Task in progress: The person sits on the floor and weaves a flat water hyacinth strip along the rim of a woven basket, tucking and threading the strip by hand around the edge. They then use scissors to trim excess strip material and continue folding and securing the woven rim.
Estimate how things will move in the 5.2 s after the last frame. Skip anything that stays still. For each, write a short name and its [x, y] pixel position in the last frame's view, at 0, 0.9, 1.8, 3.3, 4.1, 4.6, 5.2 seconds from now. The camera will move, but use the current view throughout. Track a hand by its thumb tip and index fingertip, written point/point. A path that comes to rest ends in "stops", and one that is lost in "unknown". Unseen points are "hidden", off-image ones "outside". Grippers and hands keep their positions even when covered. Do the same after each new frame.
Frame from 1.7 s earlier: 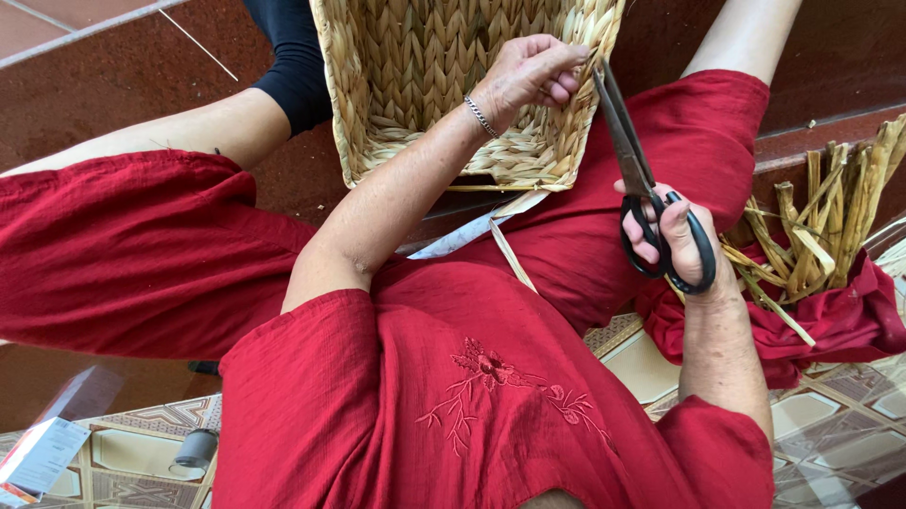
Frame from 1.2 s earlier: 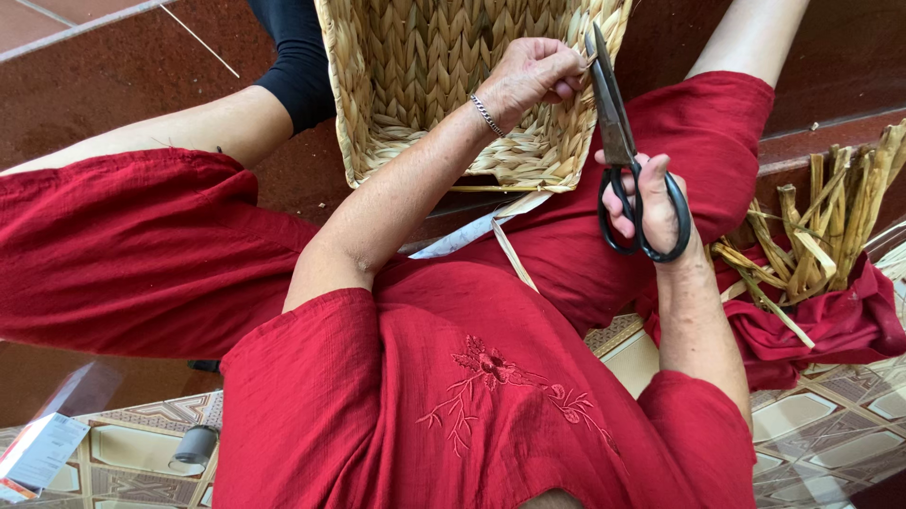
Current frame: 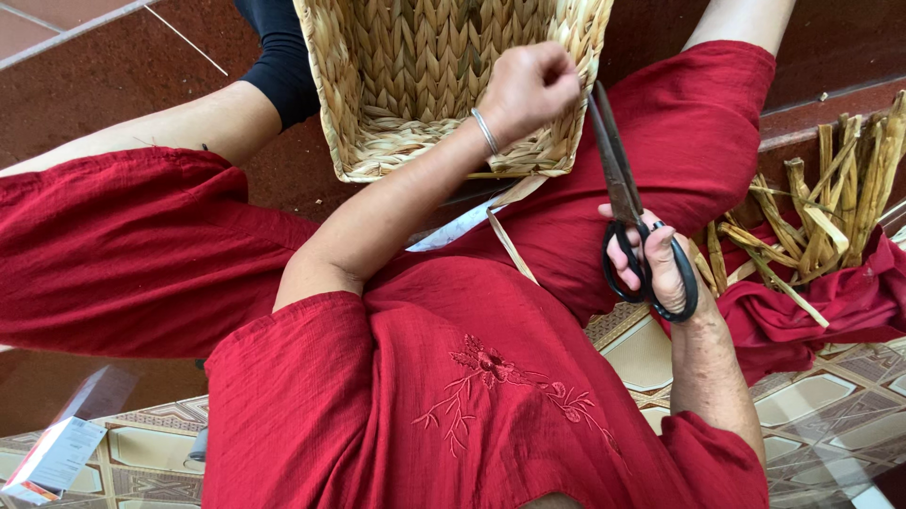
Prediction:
woven water hyacinth basket: [446, 64] [442, 63] [448, 64] [472, 37] [475, 38] [477, 65] [478, 89]
black-handled scissors: [631, 219] [611, 187] [603, 172] outside outside [677, 48] [622, 121]
left hand: [572, 77]/[565, 82] [569, 73]/[562, 87] [576, 75]/[566, 87] outside outside unknown
right hand: [668, 233]/[605, 210] [654, 194]/[586, 184] [624, 169]/[585, 165] outside outside [713, 55]/[652, 43] [592, 140]/[610, 84]

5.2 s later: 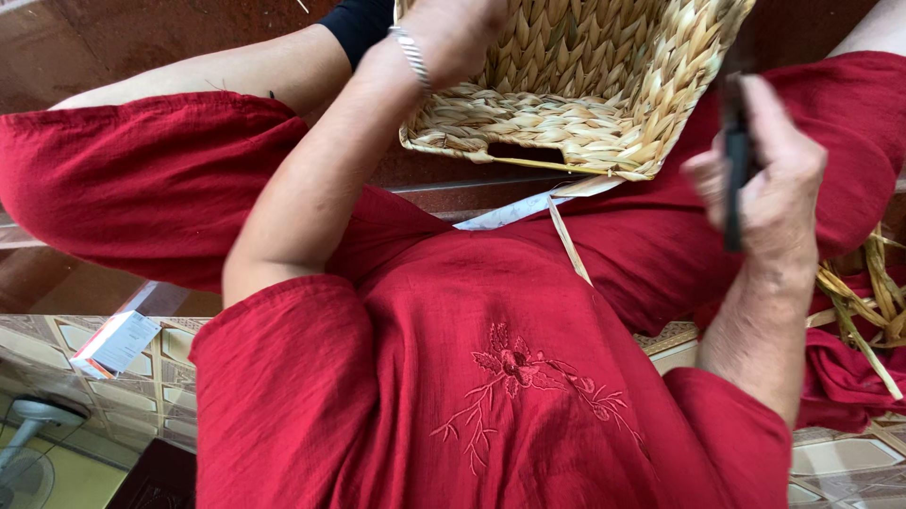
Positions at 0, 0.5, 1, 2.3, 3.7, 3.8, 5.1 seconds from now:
woven water hyacinth basket: [566, 64] [573, 61] [581, 58] [586, 56] [574, 59] [572, 61] hidden
black-handled scissors: [733, 134] [566, 141] [568, 126] [577, 147] [547, 132] [541, 129] [508, 109]
left hand: [474, 31]/[481, 31] [468, 87]/[471, 72] [469, 79]/[482, 55] [499, 69]/[507, 50] [481, 82]/[490, 63] [479, 81]/[489, 65] unknown
right hand: [690, 151]/[728, 86] [545, 191]/[580, 123] [547, 182]/[582, 106] [571, 184]/[600, 146] [532, 161]/[557, 128] [524, 162]/[558, 128] [492, 137]/[511, 96]

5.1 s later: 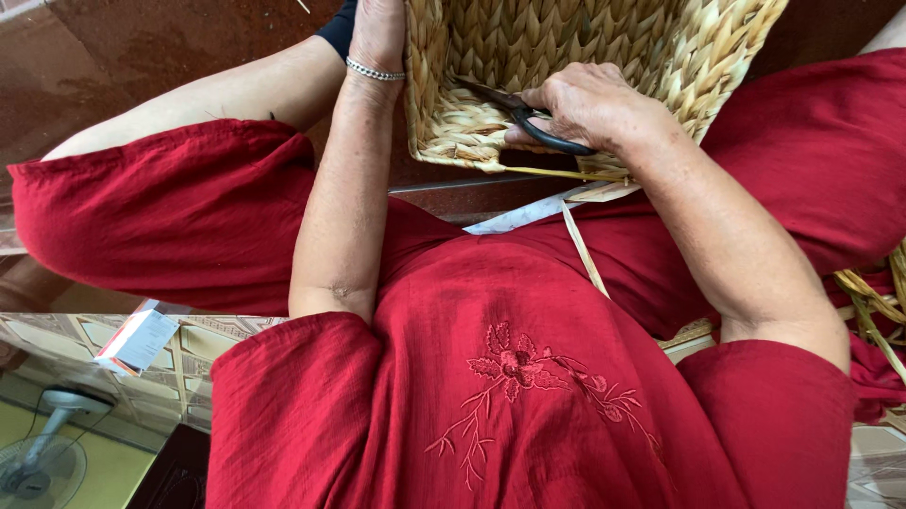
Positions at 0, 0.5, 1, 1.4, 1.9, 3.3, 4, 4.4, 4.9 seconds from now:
woven water hyacinth basket: hidden [584, 36] [581, 6] outside outside outside outside outside outside
black-handled scissors: [521, 113] [497, 105] [500, 105] [529, 79] outside outside outside outside outside
right hand: [505, 145]/[523, 98] [496, 127]/[540, 110] [478, 129]/[529, 122] [510, 86]/[522, 88] outside/[526, 15] outside outside outside outside

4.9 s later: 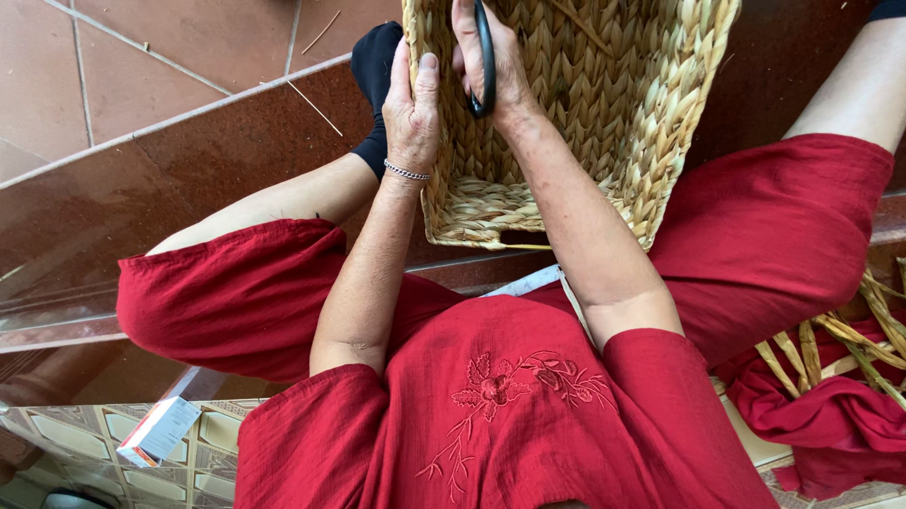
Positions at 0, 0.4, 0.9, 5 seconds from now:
woven water hyacinth basket: [563, 99] [567, 99] [568, 98] [543, 100]
black-handled scissors: [481, 42] [466, 41] [466, 39] [727, 99]
left hand: [428, 58]/[409, 25] [432, 57]/[410, 23] [432, 54]/[410, 18] outside
right hand: outside/[445, 28] outside/[436, 10] outside [784, 85]/[699, 73]

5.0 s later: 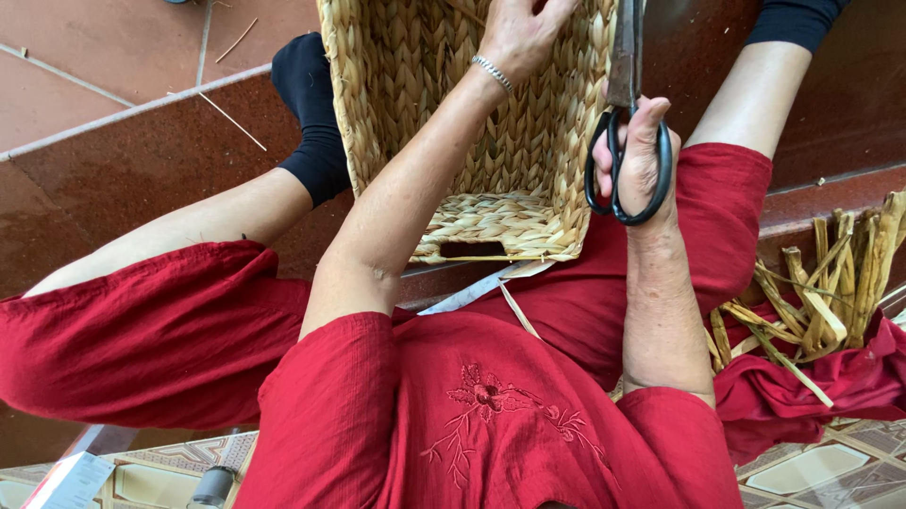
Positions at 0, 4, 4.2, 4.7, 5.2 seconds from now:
woven water hyacinth basket: [467, 113] hidden [480, 160] [463, 144] [503, 167]
black-handled scissors: [624, 113] [697, 235] [744, 303] [706, 349] [693, 338]
flat water hyacinth strip: [510, 297] [510, 297] [510, 297] [510, 297] [613, 322]
right hand: [666, 101]/[600, 90] [752, 232]/[724, 179] [783, 284]/[778, 233] [701, 297]/[710, 283] [662, 281]/[682, 279]

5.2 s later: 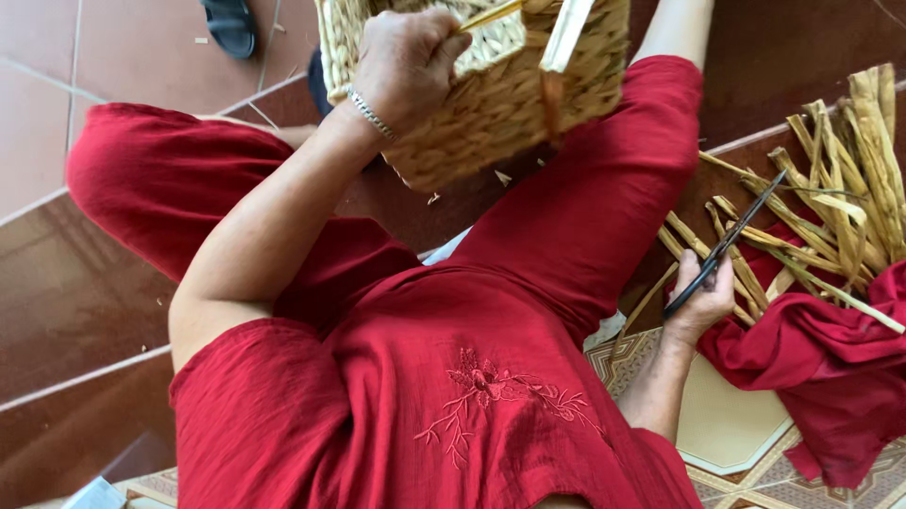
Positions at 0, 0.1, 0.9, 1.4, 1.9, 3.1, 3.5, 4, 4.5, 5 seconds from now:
woven water hyacinth basket: [478, 78] [505, 83] [567, 139] [579, 119] [561, 117] [554, 120] stops
black-handled scissors: [718, 252] [715, 262] [673, 284] [728, 298] stops
flat water hyacinth strip: [556, 68] [596, 89] [716, 236] [717, 209] [674, 68] [695, 48] [702, 60] [719, 74] [714, 80] [717, 152]
left hand: [472, 34]/[456, 49] [491, 47]/[472, 67] [549, 224]/[570, 176] [663, 178]/[753, 144] [640, 61]/[658, 76] [625, 6]/[629, 48] [664, 111]/[671, 107] [675, 145]/[683, 131] [670, 139]/[674, 136] [663, 147]/[670, 145]
right hand: [690, 253]/[712, 249] [681, 264]/[714, 259] [638, 293]/[676, 283] [720, 232]/[743, 218] [735, 156]/[780, 97] [681, 169]/[784, 125] [676, 170]/[776, 131] [672, 170]/[709, 169] [679, 172]/[695, 178] [648, 267]/[657, 274]

